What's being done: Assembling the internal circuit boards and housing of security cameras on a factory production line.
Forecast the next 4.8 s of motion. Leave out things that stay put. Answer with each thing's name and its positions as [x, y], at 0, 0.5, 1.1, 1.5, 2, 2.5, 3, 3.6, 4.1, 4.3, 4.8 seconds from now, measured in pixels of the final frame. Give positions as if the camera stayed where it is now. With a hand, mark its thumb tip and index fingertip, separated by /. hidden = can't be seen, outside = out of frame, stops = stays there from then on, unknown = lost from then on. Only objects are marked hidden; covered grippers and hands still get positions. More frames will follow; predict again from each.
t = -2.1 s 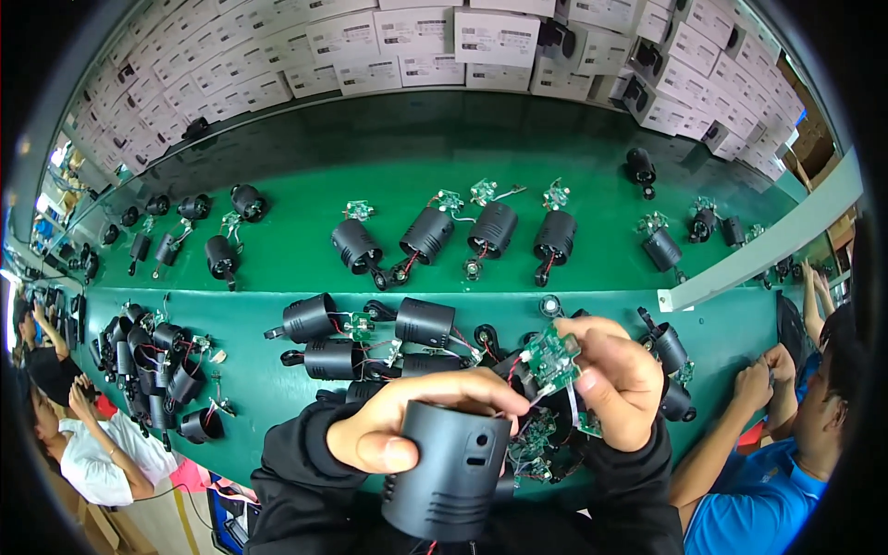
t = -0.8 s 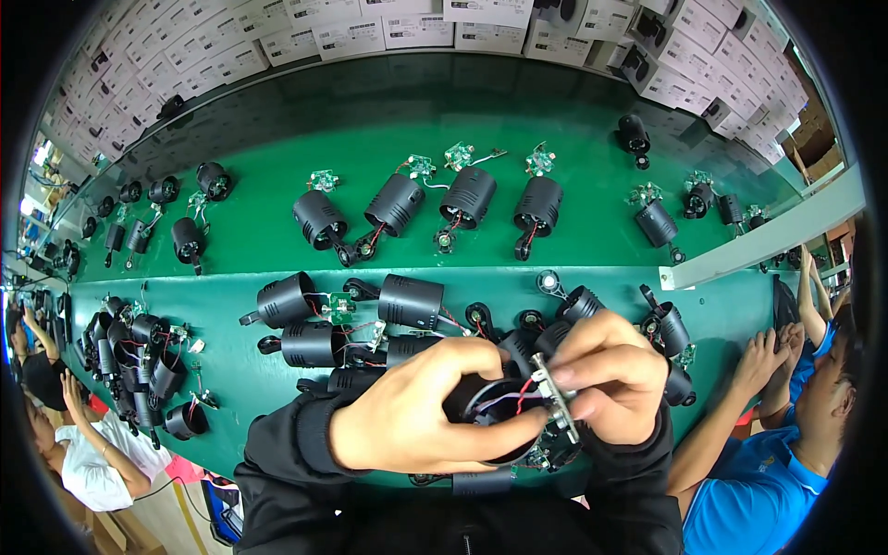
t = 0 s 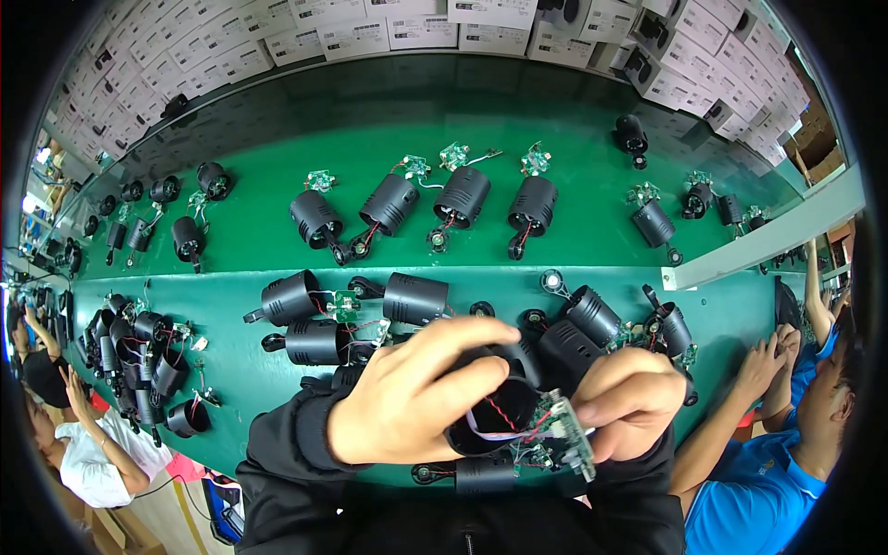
black cylindrical camera housing: [488, 412] [482, 390] [495, 406] [515, 419] [496, 455] [502, 428] [481, 409] [502, 386] [478, 384] [476, 385] [504, 390]
green circuit board with wires: [569, 433] [525, 414] [541, 419] [574, 437] [564, 436] [545, 403] [517, 417] [525, 394] [519, 394] [516, 394] [508, 393]
left hand: [499, 407]/[511, 370] [500, 376]/[512, 369] [524, 382]/[530, 371] [547, 423]/[558, 411] [526, 458]/[545, 449] [516, 423]/[538, 419] [495, 385]/[511, 354] [509, 380]/[533, 338] [492, 379]/[504, 329] [490, 379]/[499, 331] [518, 398]/[529, 338]
right hand: [563, 455]/[575, 411] [510, 425]/[527, 394] [530, 427]/[558, 412] [558, 409]/[581, 399] [562, 437]/[575, 417] [536, 415]/[547, 387] [510, 432]/[522, 409] [516, 384]/[529, 381] [492, 385]/[504, 379] [490, 391]/[495, 377] [528, 447]/[557, 431]

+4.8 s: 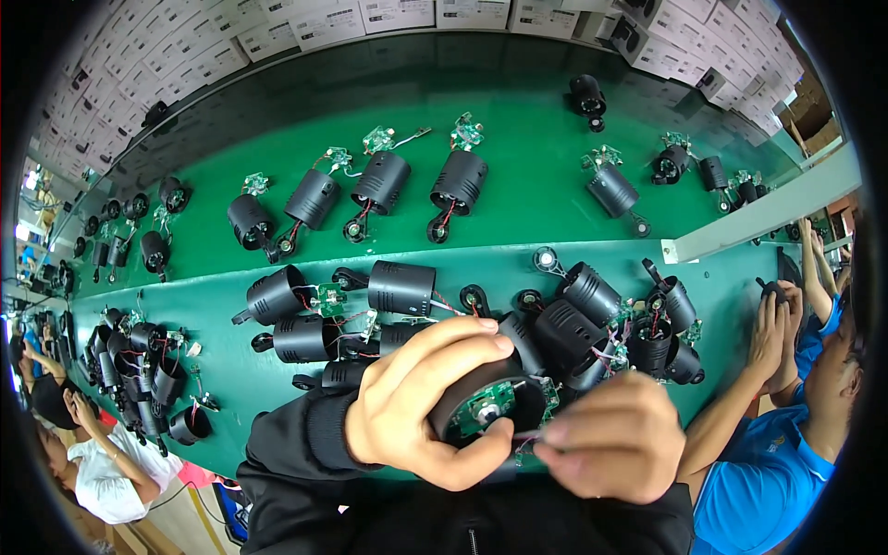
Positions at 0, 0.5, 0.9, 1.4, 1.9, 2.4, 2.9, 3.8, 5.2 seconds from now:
black cylindrical camera housing: [483, 402] [620, 427] [601, 395] [580, 391] [596, 400] [566, 399] [615, 371] [589, 366] [573, 358]
green circuit board with wires: [487, 407] [608, 412] [606, 390] [609, 399] [612, 408] [587, 405] hidden hidden hidden
left hand: [502, 409]/[507, 344] [615, 430]/[626, 363] [597, 403]/[604, 340] [583, 394]/[599, 342] [560, 437]/[623, 355] [532, 434]/[593, 357] [597, 384]/[634, 325] [595, 376]/[614, 350] [559, 401]/[586, 314]
right hand: [511, 468]/[541, 456] [626, 400]/[654, 384] [615, 389]/[626, 378] [598, 404]/[599, 395] [612, 480]/[607, 446] [592, 476]/[581, 433] [631, 405]/[633, 381] [608, 378]/[625, 354] [566, 388]/[584, 312]

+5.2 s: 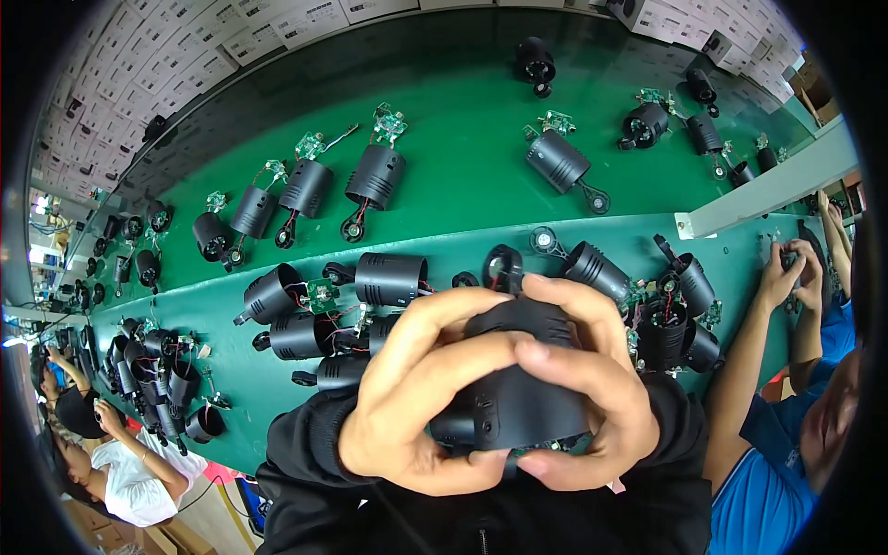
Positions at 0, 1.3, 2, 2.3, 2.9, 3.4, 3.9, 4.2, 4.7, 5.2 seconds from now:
black cylindrical camera housing: [520, 388] [524, 371] [532, 370] [526, 374] [441, 365] [191, 172] [173, 204] stops
black cylindrical camera housing: [254, 211] [254, 211] [254, 211] [254, 211] [254, 211] [254, 211] [219, 223] [187, 249] [418, 427] [498, 385]
green circuit board with wires: [275, 169] [275, 169] [275, 169] [275, 169] [275, 169] [275, 169] [275, 169] [211, 170] [558, 316] [561, 344]
left hand: [512, 432]/[535, 335] [532, 372]/[554, 305] [556, 372]/[557, 302] [536, 374]/[545, 310] [389, 447]/[392, 365] [181, 164]/[175, 153] [191, 241]/[182, 218] [100, 297]/[96, 266] [157, 501]/[282, 525] [469, 436]/[492, 435]
right hand: [524, 416]/[533, 332] [557, 361]/[535, 321] [561, 354]/[542, 319] [547, 365]/[529, 332] [531, 464]/[519, 385] [628, 338]/[620, 309] [508, 529]/[506, 512] outside [475, 484]/[438, 468] [519, 386]/[506, 382]

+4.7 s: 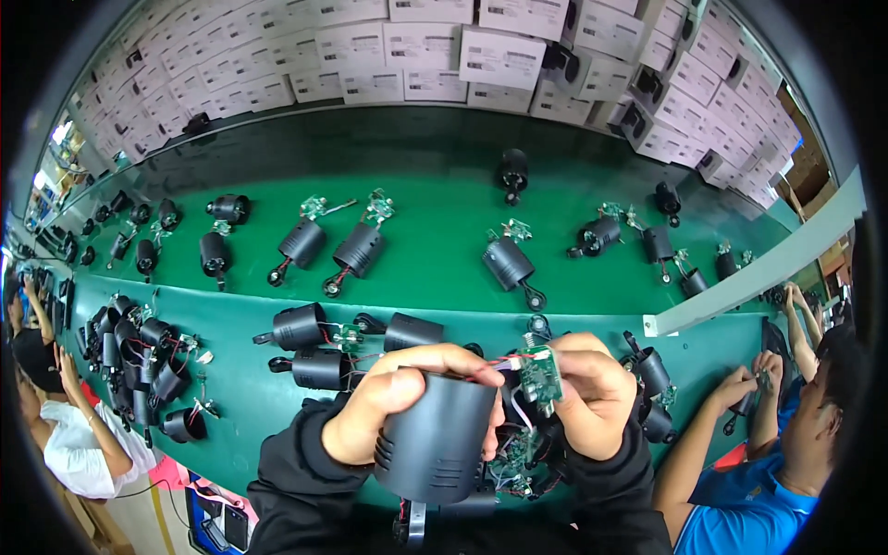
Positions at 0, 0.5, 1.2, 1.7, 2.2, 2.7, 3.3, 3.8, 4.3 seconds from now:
black cylindrical camera housing: [434, 437] [492, 417] [479, 410] [475, 443] [466, 379] [467, 383] [499, 426] [478, 399] [490, 394]
green circuit board with wires: [538, 377] [538, 400] [570, 374] [593, 396] [515, 413] [511, 408] [605, 383] [531, 428] hidden
left hand: [405, 382]/[494, 376] [509, 404]/[536, 384] [499, 417]/[521, 324] [494, 441]/[529, 361] [478, 350]/[490, 331] [485, 374]/[488, 341] [502, 415]/[510, 345] [488, 359]/[495, 342] [499, 365]/[509, 338]
right hand: [546, 379]/[540, 361] [543, 370]/[540, 363] [553, 347]/[554, 324] [575, 365]/[574, 341] [515, 372]/[518, 340] [501, 400]/[493, 355] [577, 361]/[589, 334] [504, 404]/[519, 380] [495, 374]/[509, 366]

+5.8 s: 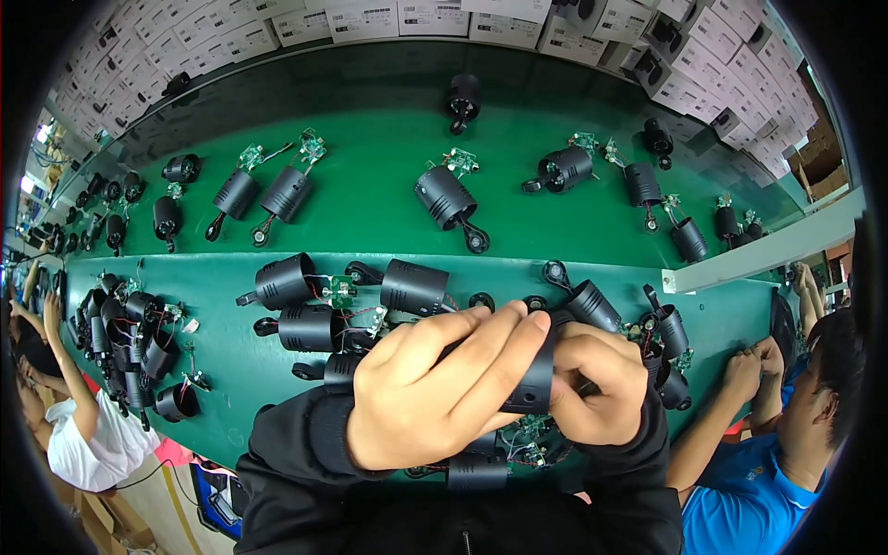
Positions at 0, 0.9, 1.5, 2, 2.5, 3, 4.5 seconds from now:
black cylindrical camera housing: [511, 368] [546, 385] [546, 370] [528, 367] [543, 382] [545, 390] [400, 108]
green circuit board with wires: hidden [562, 394] hidden hidden hidden [567, 397] [407, 113]
left hand: [511, 381]/[533, 316] [541, 406]/[557, 338] [559, 368]/[575, 352] [547, 370]/[564, 329] [539, 401]/[565, 342] [524, 397]/[554, 348] [404, 153]/[401, 66]
right hand: [524, 377]/[531, 369] [588, 400]/[624, 374] [554, 399]/[569, 385] [549, 395]/[558, 387] [563, 407]/[566, 398] [585, 502]/[567, 432] [662, 484]/[682, 410]

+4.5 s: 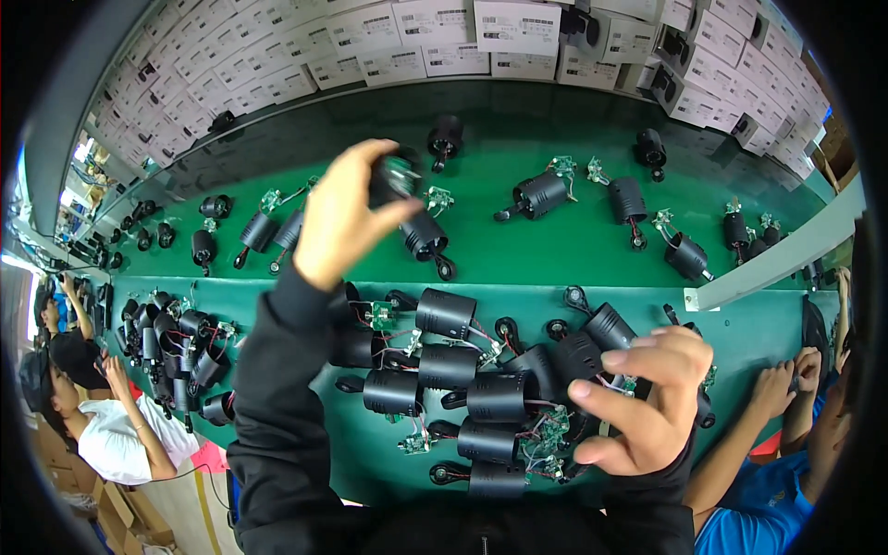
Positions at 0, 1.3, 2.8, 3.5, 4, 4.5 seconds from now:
black cylindrical camera housing: [391, 178] [276, 193] stops
black cylindrical camera housing: [290, 232] [347, 266] [551, 348] [533, 343] [512, 334] [505, 418]
green circuit board with wires: hidden [369, 135] [602, 345] [577, 341] [572, 328] [567, 386]
left hand: [402, 207]/[389, 145] [347, 251]/[330, 194] [558, 343]/[583, 327] [548, 341]/[562, 320] [534, 330]/[545, 311] [536, 387]/[545, 391]
right hand: [558, 452]/[574, 391] [572, 424]/[570, 403] [605, 323]/[622, 351] [559, 373]/[576, 313] [579, 373]/[597, 290] [580, 378]/[566, 343]

